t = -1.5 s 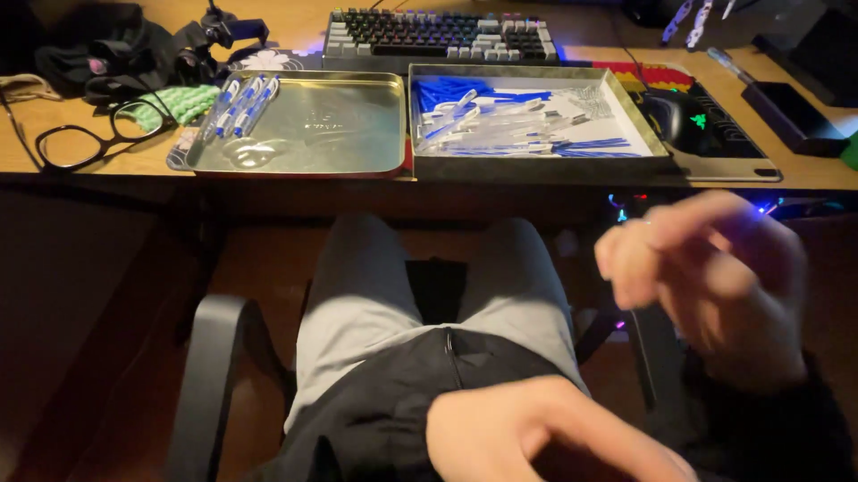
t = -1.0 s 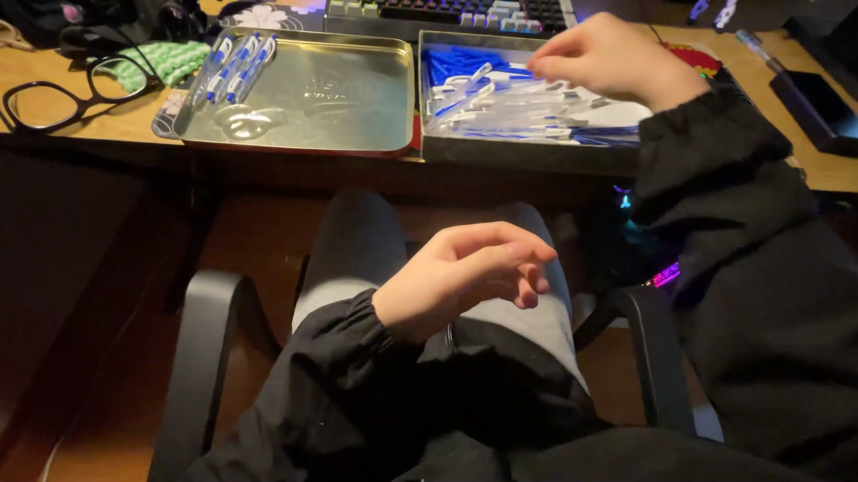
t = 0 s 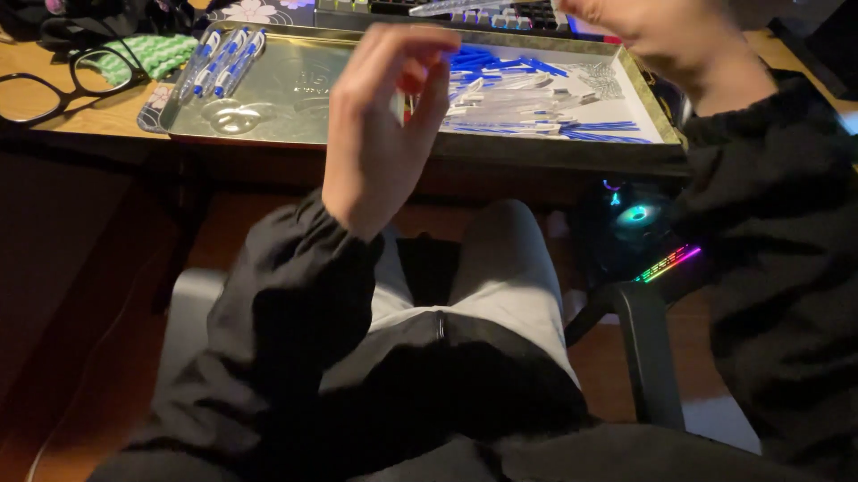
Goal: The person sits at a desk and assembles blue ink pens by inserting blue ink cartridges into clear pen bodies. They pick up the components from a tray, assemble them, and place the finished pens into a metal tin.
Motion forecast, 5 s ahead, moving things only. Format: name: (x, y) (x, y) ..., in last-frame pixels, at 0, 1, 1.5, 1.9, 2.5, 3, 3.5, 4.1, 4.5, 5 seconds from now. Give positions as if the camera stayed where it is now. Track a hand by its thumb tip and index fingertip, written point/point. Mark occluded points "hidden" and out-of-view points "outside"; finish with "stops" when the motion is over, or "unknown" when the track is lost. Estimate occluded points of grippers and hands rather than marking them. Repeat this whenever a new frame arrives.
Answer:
clear pen barrel with white clip: (459, 5) (451, 187) (465, 193) (493, 215) (475, 218) (481, 224) (480, 222) (477, 225) (456, 222) (452, 224)
thin blue ink cartridge: hidden hidden hidden hidden hidden hidden hidden (627, 117) (619, 132) (540, 182)
small metal spring: hidden hidden (609, 58) (542, 173) (499, 203) hidden hidden hidden hidden hidden
left hand: (438, 64)/(453, 44) (460, 206)/(464, 203) (466, 214)/(469, 214) (477, 223)/(493, 209) (475, 226)/(485, 205) (482, 231)/(491, 206) (485, 229)/(492, 218) (483, 229)/(482, 222) (476, 220)/(473, 213) (480, 221)/(481, 210)
right hand: outside/(558, 1) (614, 86)/(614, 111) (615, 59)/(610, 65) (553, 167)/(544, 158) (502, 204)/(502, 193) (559, 160)/(546, 141) (607, 138)/(599, 137) (614, 113)/(609, 109) (614, 131)/(653, 102) (544, 173)/(564, 160)

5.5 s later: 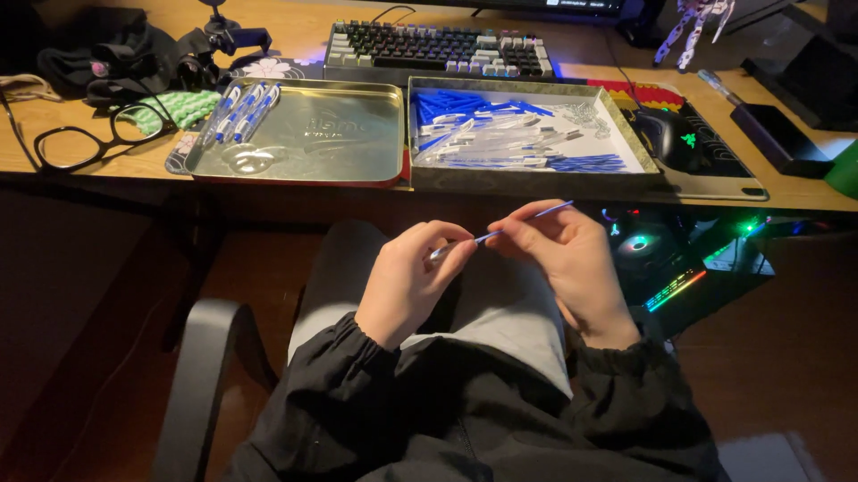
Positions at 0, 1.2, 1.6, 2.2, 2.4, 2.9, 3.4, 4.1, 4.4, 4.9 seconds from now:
clear pen barrel with white clip: (441, 252) (403, 237) (405, 237) (442, 260) (447, 261) (443, 259) (440, 260) (448, 265) (444, 263) (451, 267)
blue plastic pen plunger: hidden hidden (496, 61) (495, 231) (493, 234) (496, 233) (499, 232) (504, 243) (492, 243) (496, 250)
left hand: (472, 248)/(470, 240) (428, 224)/(433, 233) (430, 226)/(437, 222) (475, 244)/(479, 240) (478, 245)/(482, 239) (478, 247)/(477, 241) (477, 248)/(474, 240) (482, 257)/(481, 251) (478, 256)/(477, 247) (487, 261)/(483, 252)
right hand: (503, 221)/(507, 216) (503, 104)/(493, 107) (491, 58)/(496, 55) (503, 214)/(509, 201) (503, 216)/(508, 205) (507, 220)/(500, 207) (501, 240)/(482, 221) (505, 238)/(501, 229) (503, 236)/(500, 228) (507, 238)/(505, 232)

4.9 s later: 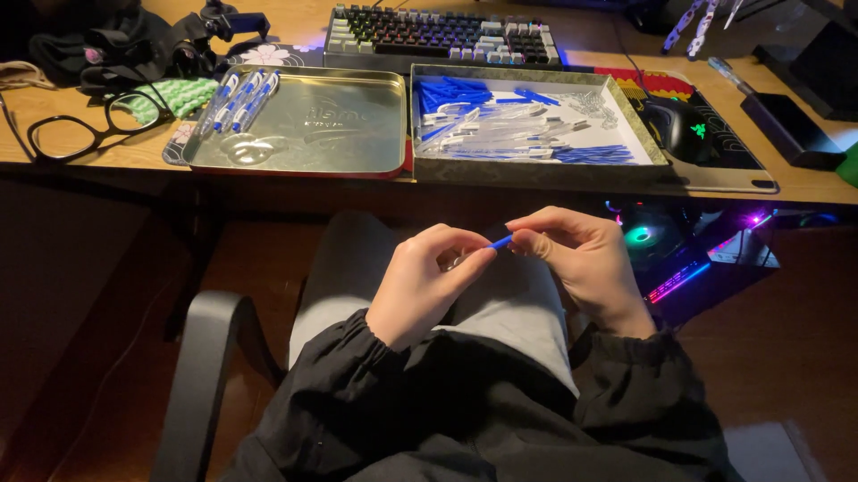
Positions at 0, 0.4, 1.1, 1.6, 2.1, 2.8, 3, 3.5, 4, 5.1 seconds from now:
clear pen barrel with white clip: (456, 260) (459, 262) (493, 242) (502, 256) (495, 251) (485, 246) (483, 248) (471, 218) (290, 108) hidden
blue plastic pen plunger: (501, 242) (506, 246) hidden hidden (541, 243) (529, 238) (523, 227) (508, 197) (269, 6) hidden
left hand: (492, 254)/(488, 245) (495, 256)/(493, 248) (486, 267)/(494, 232) (480, 269)/(489, 259) (472, 265)/(494, 247) (464, 257)/(485, 239) (464, 261)/(482, 243) (448, 244)/(468, 216) (288, 83)/(300, 85) (261, 127)/(263, 124)
right hand: (513, 231)/(511, 224) (519, 235)/(515, 236) (535, 214)/(530, 209) (494, 262)/(531, 165) (563, 184)/(566, 156) (573, 209)/(588, 149) (529, 230)/(541, 162) (550, 228)/(551, 157) (538, 224)/(552, 159) (488, 279)/(474, 258)

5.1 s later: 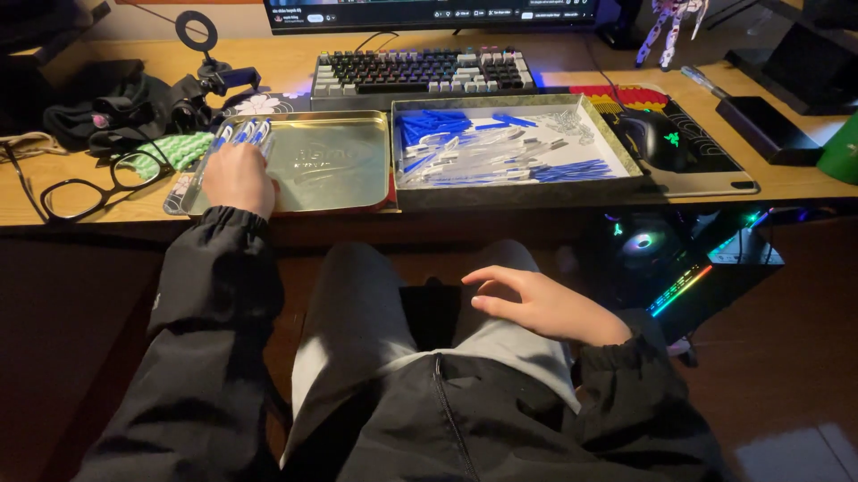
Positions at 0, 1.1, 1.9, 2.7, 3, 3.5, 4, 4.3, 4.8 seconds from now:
clear pen barrel with white clip: (426, 158) (426, 158) (440, 151) (411, 98) (455, 246) (456, 256) stops
left hand: (257, 170)/(259, 167) (398, 163)/(399, 151) (431, 156)/(414, 163) (410, 137)/(417, 105) (453, 268)/(462, 255) (452, 278)/(463, 265) stops
right hand: (475, 299)/(463, 279) (476, 302)/(464, 285) (560, 140)/(553, 160) (565, 168)/(564, 170) (567, 144)/(573, 154) (571, 124)/(582, 143) (571, 121)/(573, 134) (570, 108)/(569, 117) (527, 138)/(522, 131)

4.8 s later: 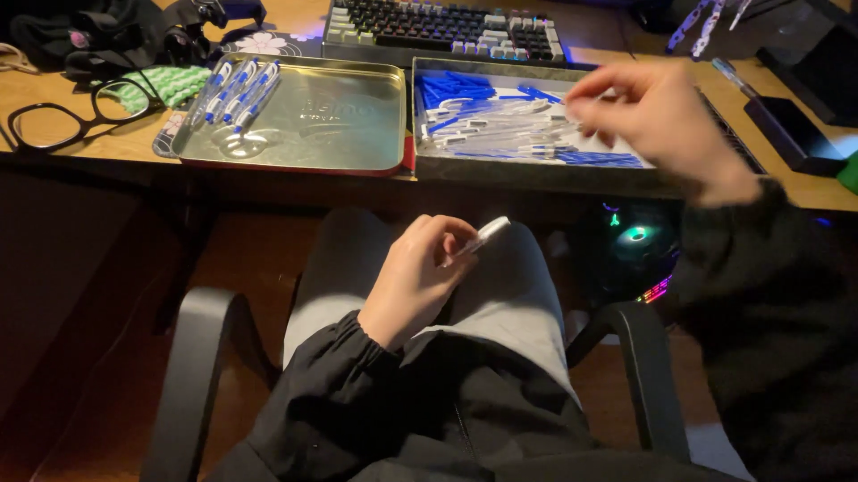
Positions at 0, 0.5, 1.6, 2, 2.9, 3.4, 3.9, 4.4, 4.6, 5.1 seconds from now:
clear pen barrel with white clip: (480, 238) (478, 237) (473, 250) (479, 239) (474, 230) (461, 235) (455, 237) (452, 240) (454, 239) (457, 260)
thin blue ink cartridge: hidden hidden hidden hidden (592, 155) (580, 164) (492, 237) (495, 245) (496, 246) (547, 217)
small metal spring: (566, 106) (508, 219) hidden hidden hidden hidden hidden hidden hidden hidden
left hand: (470, 262)/(475, 247) (472, 251)/(480, 228) (476, 261)/(484, 239) (478, 259)/(483, 231) (478, 249)/(477, 223) (471, 248)/(479, 226) (482, 241)/(487, 225) (484, 236)/(487, 235) (481, 233)/(490, 234) (490, 249)/(495, 245)
right hand: (568, 115)/(563, 107) (517, 226)/(506, 216) (493, 241)/(480, 236) (479, 250)/(453, 199) (585, 153)/(583, 147) (608, 145)/(585, 125) (502, 246)/(493, 238) (511, 252)/(500, 242) (513, 250)/(502, 244) (515, 228)/(502, 226)

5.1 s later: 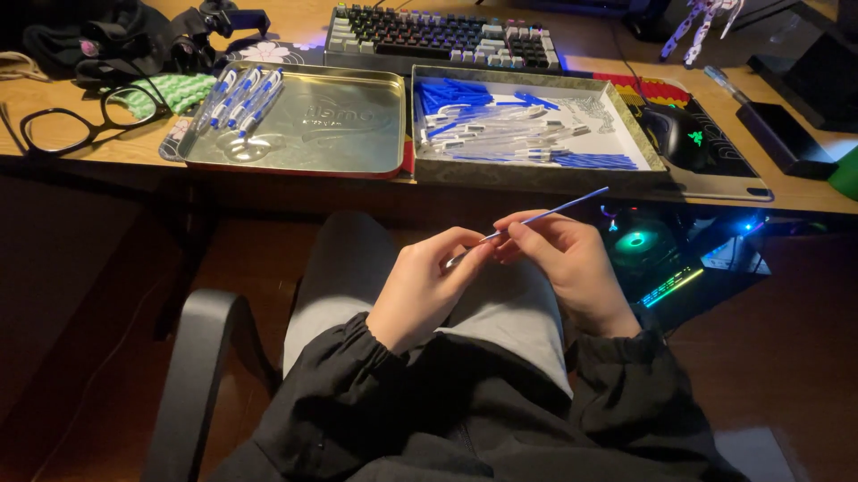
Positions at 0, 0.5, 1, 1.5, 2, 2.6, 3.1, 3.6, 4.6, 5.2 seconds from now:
clear pen barrel with white clip: (456, 258) (453, 259) (455, 236) (429, 236) (418, 234) (429, 242) (424, 242) (423, 242) (428, 247) (435, 253)
thin blue ink cartridge: (543, 216) (538, 221) (477, 220) hidden hidden hidden hidden hidden hidden hidden
left hand: (488, 247)/(493, 244) (484, 251)/(487, 246) (471, 232)/(468, 219) (461, 227)/(459, 231) (448, 222)/(446, 226) (464, 231)/(461, 236) (460, 230)/(457, 236) (457, 231)/(454, 235) (460, 239)/(455, 245) (470, 247)/(464, 255)
right hand: (512, 227)/(500, 225) (502, 239)/(491, 233) (542, 140)/(517, 165) (449, 111)/(457, 116) (448, 120)/(458, 120) (546, 98)/(548, 104) (476, 112)/(483, 115) (477, 103)/(480, 105) (477, 111)/(478, 113) (484, 111)/(490, 110)

